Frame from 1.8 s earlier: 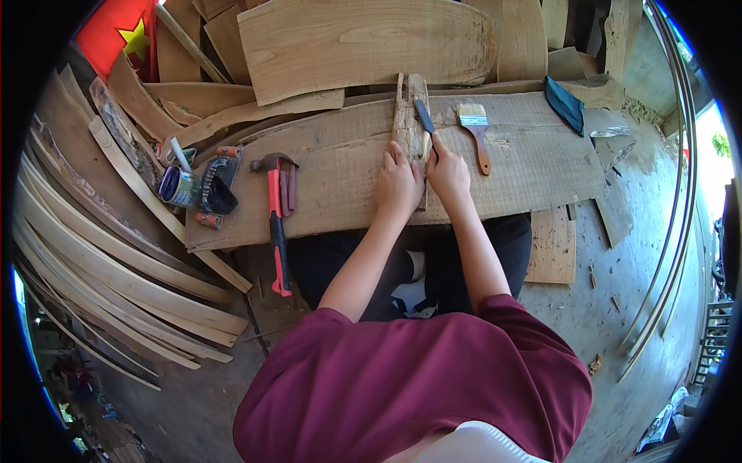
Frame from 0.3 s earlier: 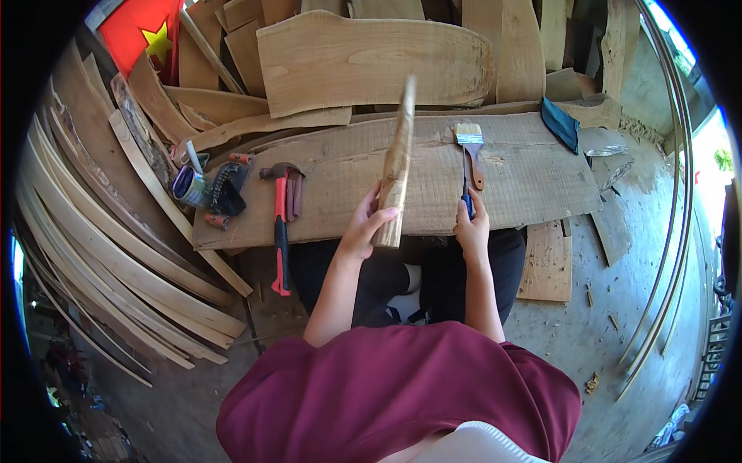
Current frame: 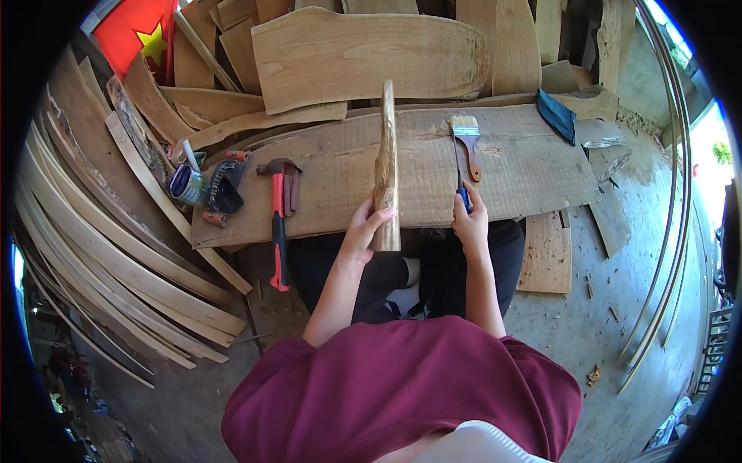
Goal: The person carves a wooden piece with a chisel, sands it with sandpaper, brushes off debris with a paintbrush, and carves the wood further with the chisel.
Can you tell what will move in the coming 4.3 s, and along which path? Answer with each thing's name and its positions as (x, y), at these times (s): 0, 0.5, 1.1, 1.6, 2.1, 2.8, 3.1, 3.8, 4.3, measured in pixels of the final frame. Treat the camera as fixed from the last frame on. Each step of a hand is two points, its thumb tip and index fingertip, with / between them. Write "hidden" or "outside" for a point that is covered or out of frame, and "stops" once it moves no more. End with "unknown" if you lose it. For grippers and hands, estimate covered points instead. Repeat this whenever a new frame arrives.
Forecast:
rough narrow wooden piece: (387, 168) (392, 162) (396, 180) (384, 163) (381, 145) (354, 107) (373, 144) (390, 170) (422, 223)
blue-handled chisel: (460, 185) (467, 186) (471, 184) (473, 185) (476, 183) (472, 177) (464, 185) (458, 173) (458, 173)
left hand: (390, 208)/(393, 193) (391, 200)/(393, 181) (404, 200)/(401, 195) (395, 184)/(386, 181) (387, 160)/(383, 156) (343, 135)/(371, 129) (356, 150)/(380, 154) (364, 203)/(396, 199) (423, 273)/(400, 234)
right hand: (456, 195)/(462, 185) (462, 197)/(468, 185) (465, 197)/(469, 186) (468, 198)/(471, 187) (473, 196)/(477, 184) (468, 189)/(469, 178) (459, 198)/(462, 185) (423, 188)/(433, 171) (415, 263)/(412, 238)

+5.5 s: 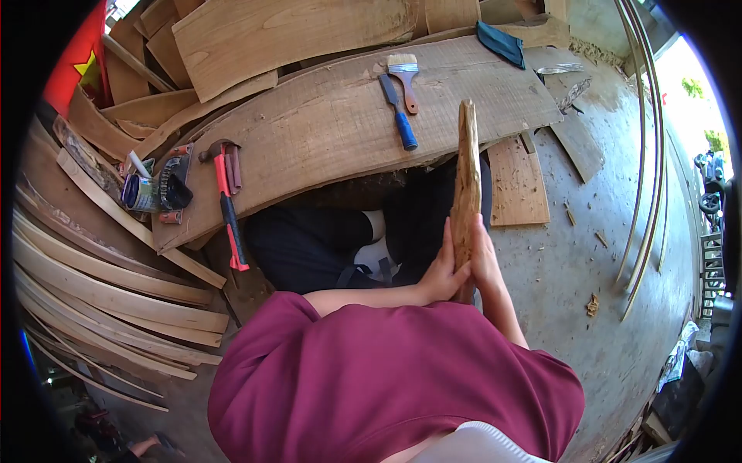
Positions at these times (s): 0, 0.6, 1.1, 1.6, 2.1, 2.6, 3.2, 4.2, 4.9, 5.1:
rough narrow wooden piece: (466, 199) (441, 151) (319, 93) (326, 75) (344, 63) (344, 60) (341, 61) (385, 97) (364, 49) (367, 50)
left hand: (477, 264)/(442, 218) (447, 222)/(410, 166) (329, 115)/(312, 107) (332, 97)/(315, 85) (343, 91)/(330, 79) (347, 89)/(338, 83) (342, 93)/(330, 77) (355, 178)/(305, 126) (434, 106)/outside (418, 85)/outside
right hand: (481, 215)/(462, 214) (460, 169)/(430, 164) (311, 98)/(312, 110) (322, 86)/(334, 84) (341, 74)/(351, 74) (344, 76)/(355, 76) (339, 78)/(355, 83) (486, 24)/(420, 12) (391, 22)/(338, 17) (389, 11)/(338, 8)

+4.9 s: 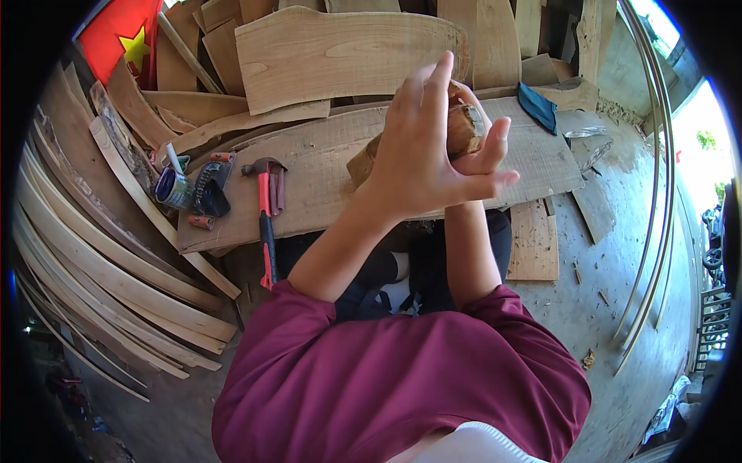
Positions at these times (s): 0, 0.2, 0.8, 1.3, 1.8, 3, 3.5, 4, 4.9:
rough narrow wooden piece: (459, 130) (460, 130) (441, 127) (439, 159) (393, 124) (380, 161) (378, 157) (385, 158) (392, 159)
blue-handled chisel: (445, 176) (445, 176) (445, 176) (445, 176) (445, 176) (437, 162) (401, 176) (418, 180) (432, 184)
left hand: (504, 191)/(449, 62) (493, 169)/(450, 72) (472, 142)/(452, 77) (433, 203)/(409, 123) (421, 128)/(369, 108) (399, 205)/(384, 171) stops
right hand: (490, 115)/(439, 89) (487, 102)/(438, 79) (482, 93)/(436, 75) (510, 133)/(448, 104) (486, 135)/(469, 120) (439, 183)/(452, 171) (413, 196)/(420, 190) (416, 199)/(422, 189) (420, 203)/(425, 193)

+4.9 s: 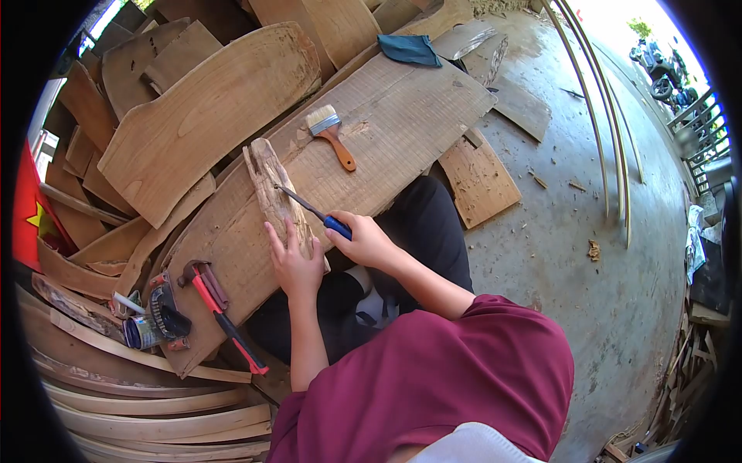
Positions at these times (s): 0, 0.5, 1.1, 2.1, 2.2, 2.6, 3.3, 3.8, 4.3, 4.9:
rough narrow wooden piece: (282, 203) (281, 202) (271, 203) (261, 192) stops
blue-handled chisel: (321, 216) (321, 217) (309, 216) (284, 197) (284, 196) (279, 193) (278, 187) (275, 183) (267, 178) (266, 175)
left hand: (314, 240)/(286, 218) (314, 240)/(286, 218) (314, 241)/(284, 220) (300, 219)/(272, 199) stops
right hand: (327, 233)/(329, 217) (328, 235)/(329, 220) (325, 228)/(324, 213) (300, 207)/(298, 190) (298, 206)/(295, 189) (292, 203)/(290, 187) (292, 195)/(289, 181) (287, 191)/(285, 176) (279, 187)/(276, 172) (277, 183)/(275, 168)

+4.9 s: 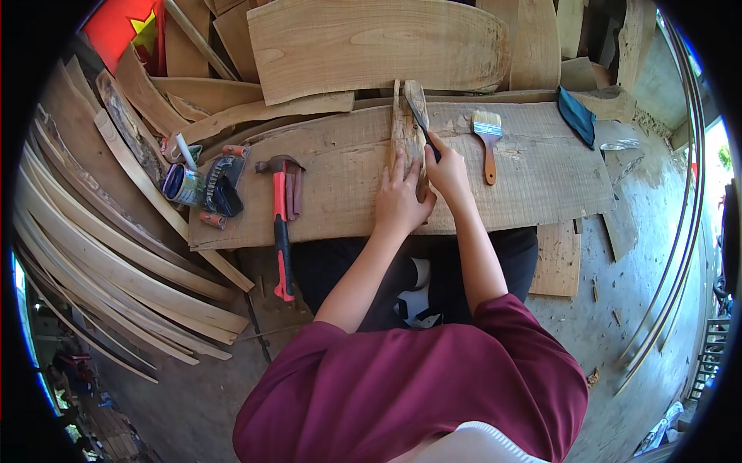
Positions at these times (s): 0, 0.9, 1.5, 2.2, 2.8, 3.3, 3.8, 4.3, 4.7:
blue-handled chisel: (425, 135) (438, 157) (435, 157) (437, 155) (436, 153) (440, 162) (438, 159) (437, 160) (437, 154)
right hand: (427, 148)/(431, 134) (441, 171)/(444, 157) (436, 172)/(439, 155) (438, 172)/(440, 153) (437, 168)/(439, 150) (439, 175)/(442, 156) (437, 167)/(441, 160) (433, 166)/(440, 178) (435, 161)/(439, 174)

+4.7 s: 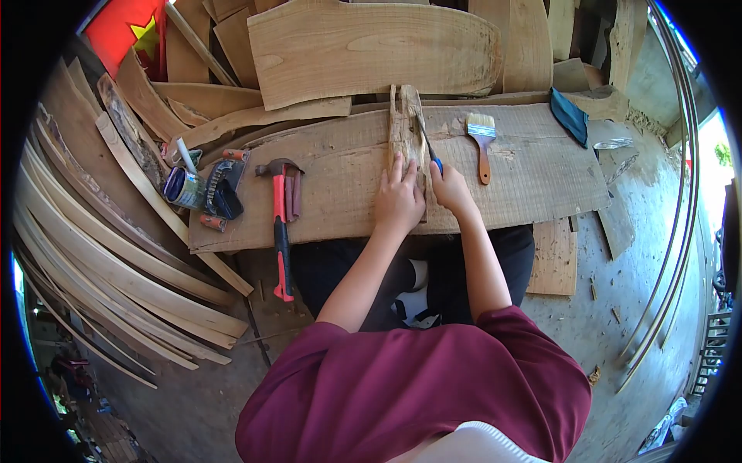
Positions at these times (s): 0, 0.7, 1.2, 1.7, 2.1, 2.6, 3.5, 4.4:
blue-handled chisel: (432, 155) (427, 146) (428, 151) (435, 160) (436, 170) (434, 149) (432, 148) (435, 161)
right hand: (431, 163)/(434, 176) (425, 153)/(429, 167) (425, 158)/(430, 169) (436, 167)/(437, 189) (437, 180)/(439, 198) (438, 155)/(437, 175) (431, 152)/(431, 171) (435, 167)/(435, 185)

